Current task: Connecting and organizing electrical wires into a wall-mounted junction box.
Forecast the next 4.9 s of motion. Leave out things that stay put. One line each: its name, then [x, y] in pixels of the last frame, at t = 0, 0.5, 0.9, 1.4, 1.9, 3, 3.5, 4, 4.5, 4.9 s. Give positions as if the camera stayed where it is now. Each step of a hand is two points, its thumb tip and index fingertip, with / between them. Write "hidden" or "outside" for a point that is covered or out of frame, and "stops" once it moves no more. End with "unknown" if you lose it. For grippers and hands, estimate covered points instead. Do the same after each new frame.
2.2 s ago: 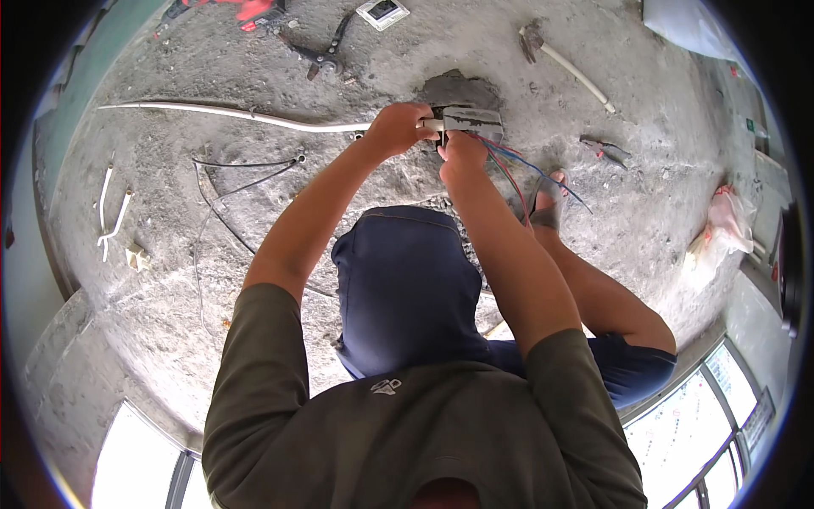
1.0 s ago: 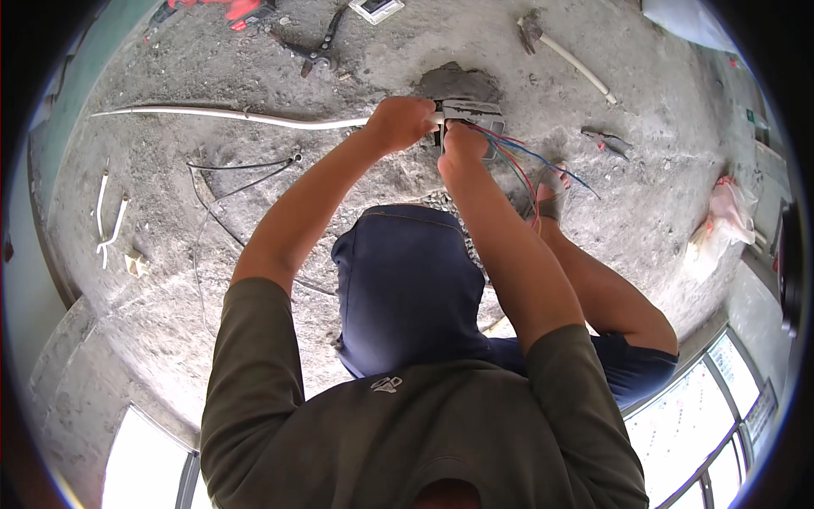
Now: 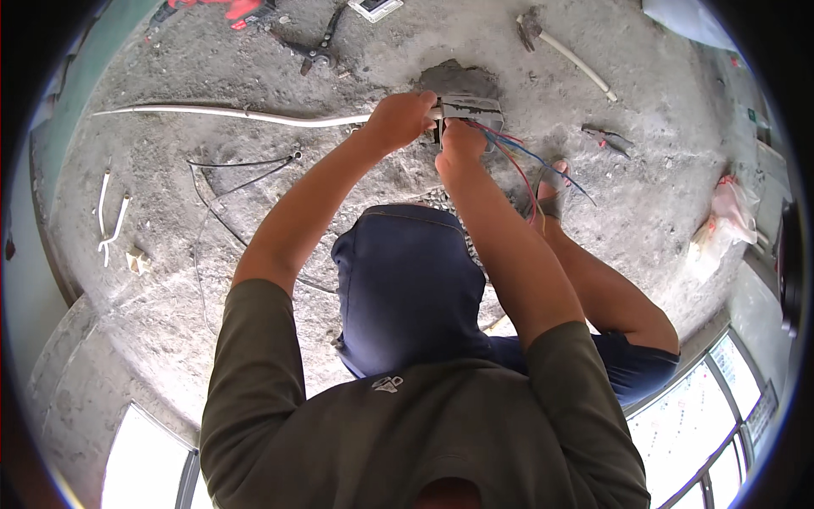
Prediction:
grey metal junction box: [473, 117] [490, 119] [480, 121] [468, 122] [473, 121] [471, 124] [463, 126] [461, 134] [469, 121] [467, 121]
long white conduit pipe: [249, 113] [264, 102] [252, 110] [245, 119] stops
bundle of red and blue wires: [511, 148] [531, 150] [520, 150] [509, 148] [512, 149] [515, 155] [505, 156] [500, 159] [516, 145] [513, 146]
left hand: [432, 127]/[426, 105] [452, 125]/[448, 103] [445, 128]/[440, 113] [429, 126]/[420, 111] [430, 126]/[424, 111] [434, 125]/[426, 108] [427, 126]/[423, 108] [425, 129]/[424, 112] [432, 122]/[426, 103] [430, 113]/[420, 102]
right hand: [440, 116]/[444, 119] [459, 116]/[462, 123] [459, 117]/[459, 126] [442, 112]/[449, 124] [447, 113]/[449, 120] [445, 119]/[447, 123] [445, 116]/[447, 121] [448, 116]/[445, 124] [450, 111]/[449, 112] [449, 109]/[451, 116]

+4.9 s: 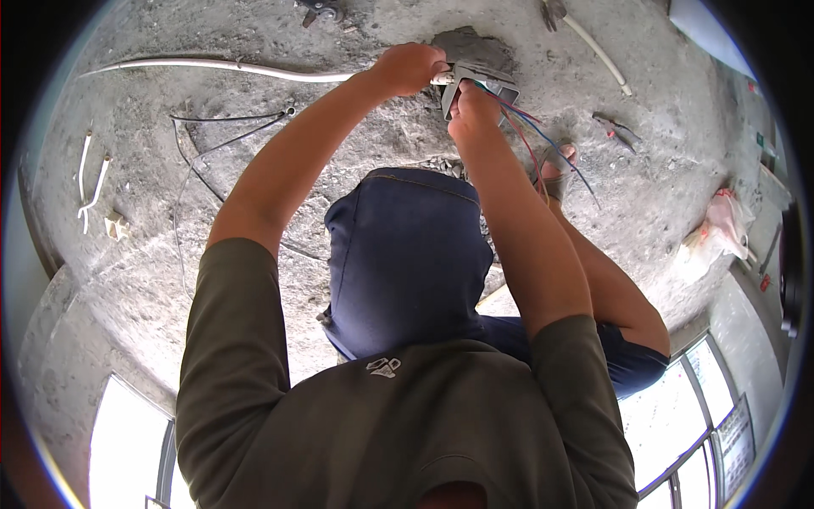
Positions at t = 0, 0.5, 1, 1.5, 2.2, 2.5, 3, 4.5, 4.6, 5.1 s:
left hand: [444, 78]/[434, 65] [444, 88]/[444, 68] [446, 93]/[444, 70] [454, 86]/[443, 80] [443, 87]/[439, 71] [445, 92]/[439, 76] [435, 86]/[432, 67] [441, 89]/[442, 67] [441, 87]/[441, 66] [443, 91]/[434, 79]

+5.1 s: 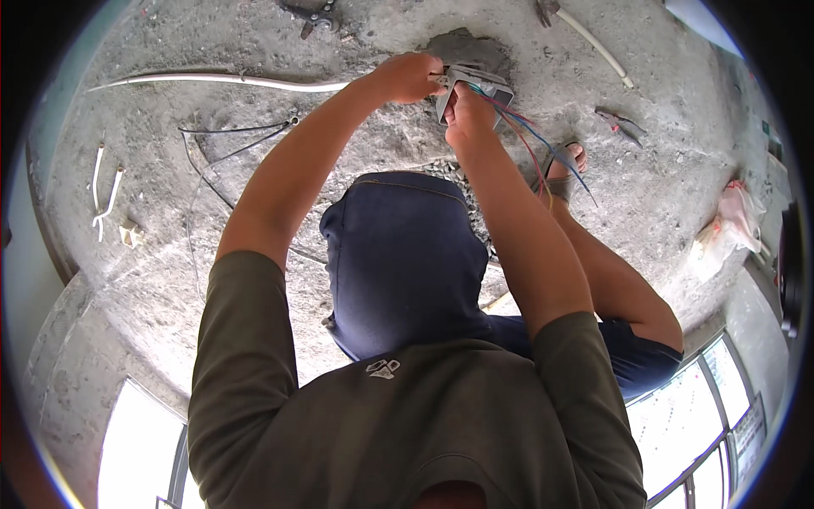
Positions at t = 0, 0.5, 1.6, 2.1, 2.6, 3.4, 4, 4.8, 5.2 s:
bundle of red and blue wires: [521, 126] [523, 125] [527, 137] [470, 100] [463, 97] [508, 214] [520, 212] stops
right hand: [454, 80]/[458, 83] [455, 80]/[459, 81] [460, 98]/[457, 100] [469, 110]/[476, 98] [461, 104]/[467, 100] [457, 96]/[458, 88] [458, 91]/[461, 86] stops

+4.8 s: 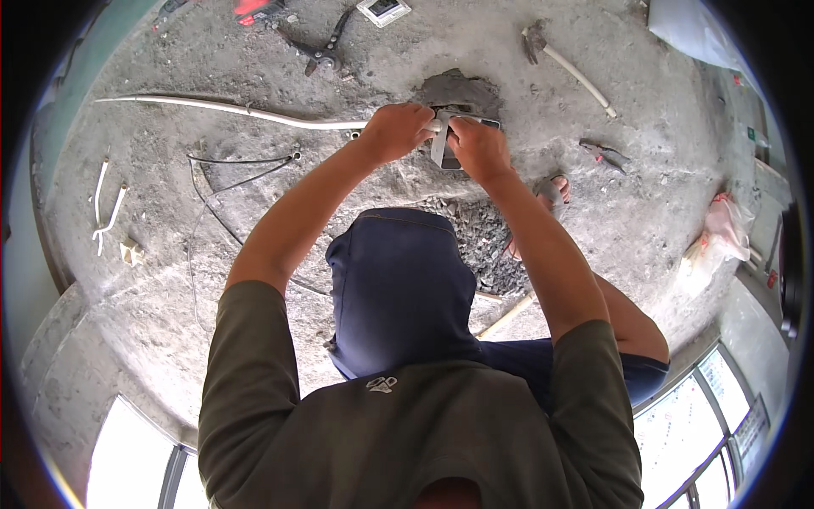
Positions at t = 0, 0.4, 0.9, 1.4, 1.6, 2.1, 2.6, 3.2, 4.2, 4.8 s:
bundle of red and blue wires: [506, 248] [507, 248] [507, 250] [507, 252] [509, 250] [507, 250] [510, 250] hidden hidden [512, 199]

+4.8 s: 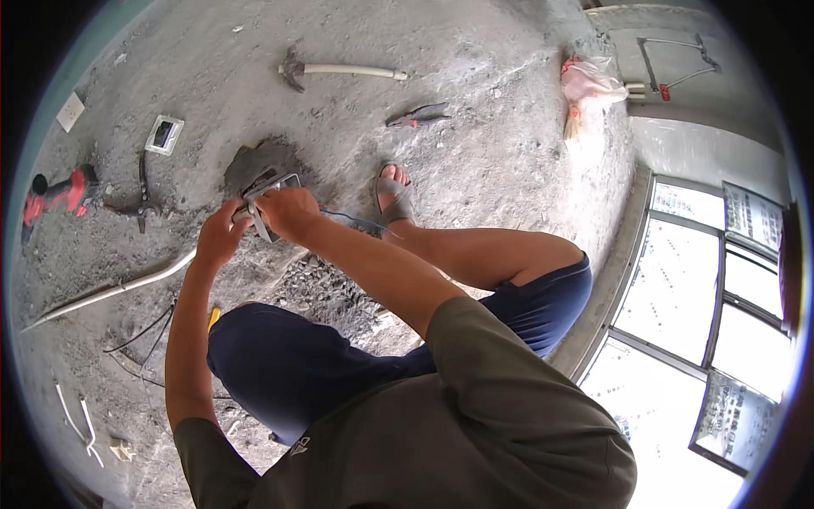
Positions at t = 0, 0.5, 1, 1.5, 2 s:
grey metal junction box: [271, 201] [273, 200] [279, 204] [278, 214] [271, 218]
bundle of red and blue wires: [350, 219] [350, 224] [341, 234] [331, 245] [330, 263]
right hand: [265, 211]/[265, 207] [272, 219]/[268, 211] [282, 215]/[279, 208] [281, 217]/[281, 208] [277, 236]/[290, 234]

